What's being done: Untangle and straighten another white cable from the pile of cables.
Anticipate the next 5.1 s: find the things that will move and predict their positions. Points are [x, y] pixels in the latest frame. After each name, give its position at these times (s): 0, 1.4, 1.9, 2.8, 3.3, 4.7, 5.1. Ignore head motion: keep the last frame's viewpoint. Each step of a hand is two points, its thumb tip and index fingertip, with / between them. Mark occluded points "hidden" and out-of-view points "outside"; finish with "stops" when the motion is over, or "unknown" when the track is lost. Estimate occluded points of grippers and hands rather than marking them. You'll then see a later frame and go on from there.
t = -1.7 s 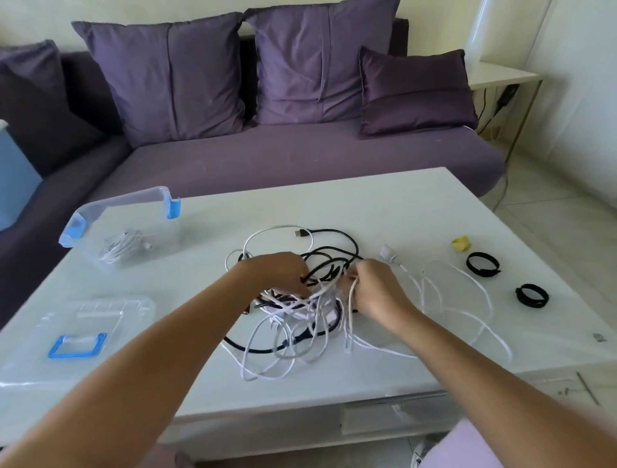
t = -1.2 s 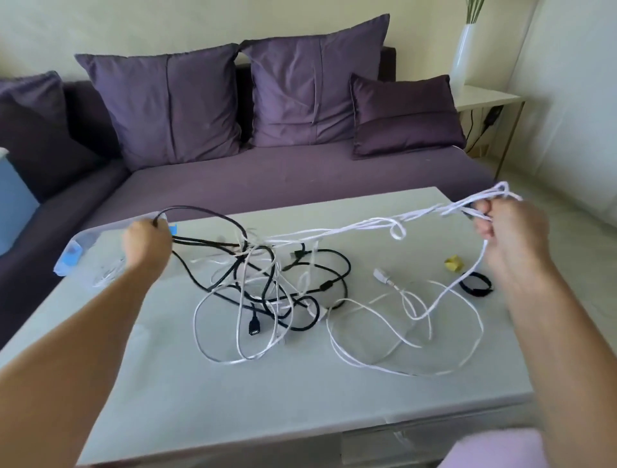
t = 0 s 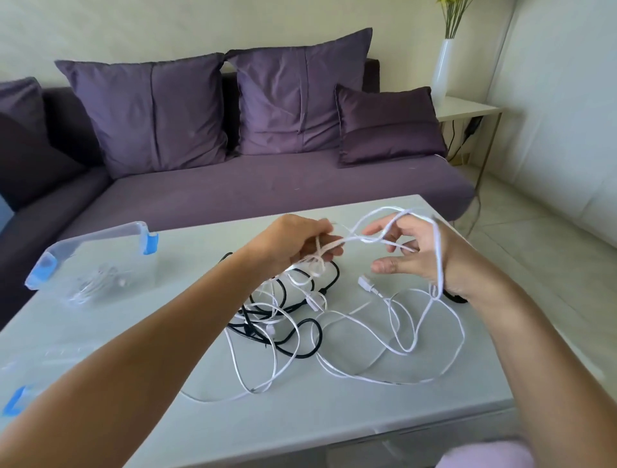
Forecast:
tangled bundle of black and white cables: [278, 314] [286, 317] [263, 239] [255, 292] [247, 288] [246, 260] [239, 306]
long white cable with plug: [416, 328] [384, 347] [383, 340] [393, 320] [393, 335] [369, 341] [356, 340]
left hand: [323, 223]/[330, 236] [308, 276]/[311, 269] [244, 194]/[218, 180] [244, 353]/[250, 354] [269, 313]/[272, 315] [221, 261]/[225, 262] [232, 336]/[237, 319]
right hand: [366, 266]/[360, 236] [313, 276]/[319, 283] [339, 190]/[336, 205] [321, 357]/[322, 365] [295, 349]/[282, 358] [318, 247]/[315, 248] [299, 304]/[293, 304]

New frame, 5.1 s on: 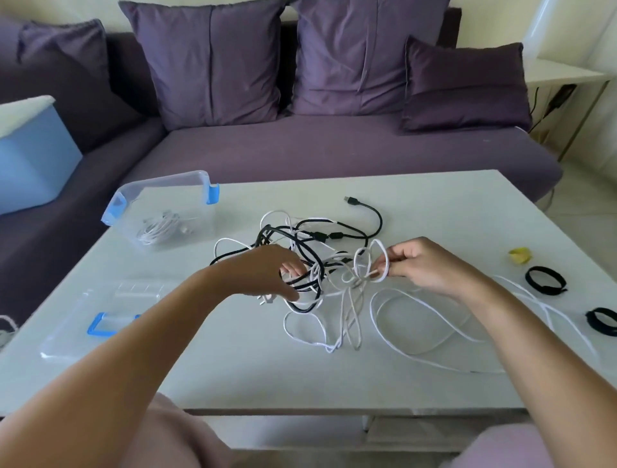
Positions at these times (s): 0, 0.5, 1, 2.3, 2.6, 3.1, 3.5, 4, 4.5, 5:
tangled bundle of black and white cables: [307, 265] [304, 271] [314, 276] [319, 295] [322, 260] [315, 248] [300, 275] [317, 259] [306, 275] [300, 272]
long white cable with plug: [439, 318] [443, 323] [443, 321] [450, 326] [457, 324] [445, 306] [437, 308] [441, 313] [442, 316] [449, 318]
left hand: [298, 295]/[302, 279] [349, 286]/[325, 286] [329, 261]/[330, 257] [334, 269]/[334, 267] [347, 215]/[335, 229] [288, 200]/[297, 208] [293, 220]/[306, 237] [264, 196]/[245, 211] [256, 182]/[256, 191] [264, 234]/[284, 239]
right hand: [373, 272]/[369, 271] [376, 282]/[384, 290] [376, 280]/[390, 287] [378, 282]/[388, 289] [394, 231]/[398, 235] [386, 202]/[386, 212] [353, 248]/[360, 260] [400, 199]/[403, 211] [366, 242]/[364, 250] [403, 244]/[397, 255]

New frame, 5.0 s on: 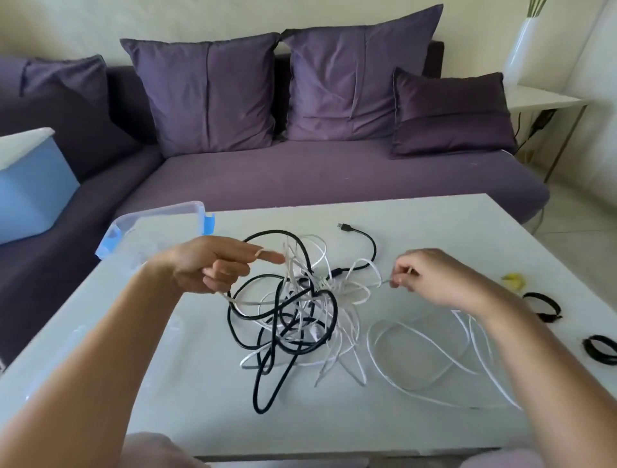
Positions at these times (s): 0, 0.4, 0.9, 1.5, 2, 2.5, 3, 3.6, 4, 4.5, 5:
tangled bundle of black and white cables: [294, 309] [289, 317] [291, 261] [282, 316] [281, 316] [299, 255] [312, 306] [303, 321] [285, 261] [280, 320] [278, 318]
long white cable with plug: [445, 352] [439, 350] [454, 347] [442, 355] [442, 360] [465, 337] [457, 351] [455, 366] [464, 358] [452, 361] [439, 362]
left hand: [258, 273]/[278, 274] [267, 264]/[279, 287] [193, 193]/[181, 196] [239, 314]/[240, 316] [223, 298]/[239, 302] [177, 176]/[175, 185] [243, 247]/[271, 248] [269, 275]/[275, 292] [189, 191]/[182, 187] [229, 290]/[242, 300] [251, 267]/[255, 287]
right hand: [396, 275]/[391, 287] [352, 296]/[356, 313] [408, 208]/[400, 224] [375, 327]/[367, 339] [368, 279]/[361, 298] [418, 193]/[411, 198] [424, 268]/[397, 277] [350, 293]/[353, 311] [450, 191]/[431, 196] [368, 339]/[351, 342] [339, 274]/[348, 294]

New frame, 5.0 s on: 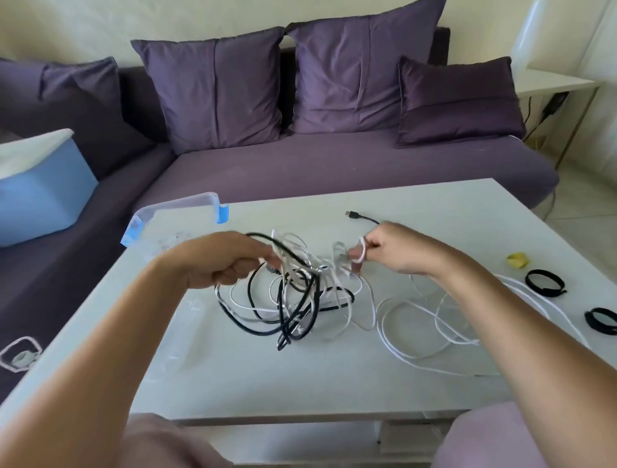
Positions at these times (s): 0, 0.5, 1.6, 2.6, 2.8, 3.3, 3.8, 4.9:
tangled bundle of black and white cables: [292, 291] [298, 280] [291, 252] [290, 282] [294, 247] [287, 249] [304, 246] [304, 282]
long white cable with plug: [442, 328] [449, 318] [440, 322] [440, 328] [429, 313] [440, 305] [443, 302] [427, 321]
left hand: [266, 246]/[271, 263] [242, 233]/[246, 236] [227, 203]/[214, 202] [261, 213]/[270, 232] [260, 170]/[274, 188] [260, 186]/[259, 198] [264, 186]/[281, 190] [283, 234]/[292, 250]
right hand: [347, 252]/[356, 269] [408, 216]/[400, 232] [378, 174]/[369, 191] [346, 223]/[338, 227] [362, 173]/[349, 175] [379, 158]/[374, 179] [409, 149]/[396, 163] [353, 213]/[350, 218]

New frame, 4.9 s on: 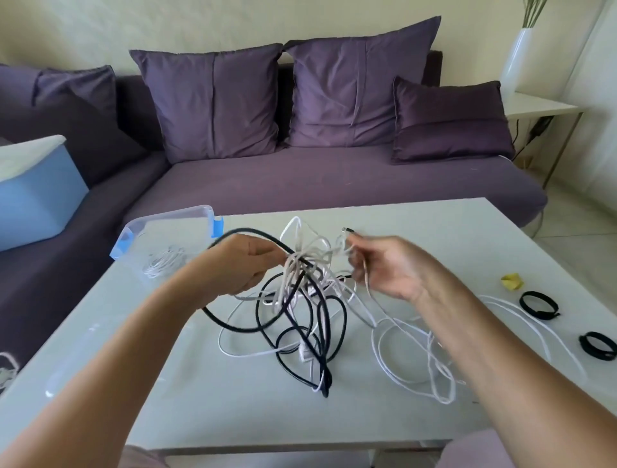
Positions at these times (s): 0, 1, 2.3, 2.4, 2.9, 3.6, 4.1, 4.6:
tangled bundle of black and white cables: [301, 304] [274, 279] [298, 305] [299, 306] [325, 278] [323, 324] [320, 316] [322, 314]
long white cable with plug: [426, 347] [438, 337] [405, 348] [405, 349] [420, 333] [413, 338] [408, 343] [409, 349]
left hand: [280, 253]/[289, 271] [225, 197]/[225, 203] [278, 257]/[286, 275] [288, 255]/[286, 279] [289, 224]/[281, 252] [296, 275]/[311, 289] [305, 254]/[317, 264] [320, 266]/[328, 257]
right hand: [352, 234]/[349, 239] [362, 216]/[350, 225] [296, 264]/[322, 243] [291, 272]/[313, 246] [353, 204]/[349, 198] [335, 241]/[326, 254] [336, 278]/[335, 253] [344, 248]/[351, 249]

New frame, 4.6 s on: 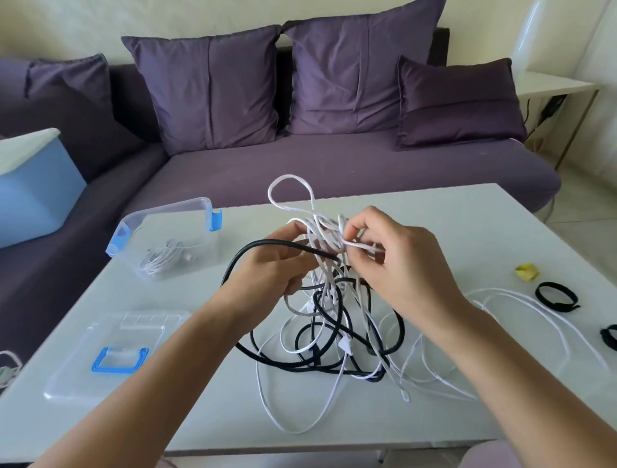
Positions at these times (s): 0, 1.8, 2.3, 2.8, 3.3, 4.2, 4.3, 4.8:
tangled bundle of black and white cables: [326, 314] [298, 337] [331, 317] [352, 325] [344, 331] [335, 318] [321, 316] [302, 264]
long white cable with plug: [422, 352] [435, 326] [429, 339] [428, 334] [432, 338] [429, 340] [452, 343] [456, 332]
left hand: [323, 262]/[331, 252] [314, 214]/[267, 261] [366, 233]/[349, 233] [377, 282]/[357, 278] [355, 268]/[352, 249] [335, 217]/[333, 246] [315, 209]/[309, 249] [290, 193]/[284, 201]
right hand: [349, 242]/[357, 243] [350, 259]/[343, 268] [352, 214]/[352, 224] [385, 198]/[380, 208] [383, 196]/[373, 212] [369, 236]/[362, 230] [380, 231]/[372, 230] [403, 198]/[392, 196]

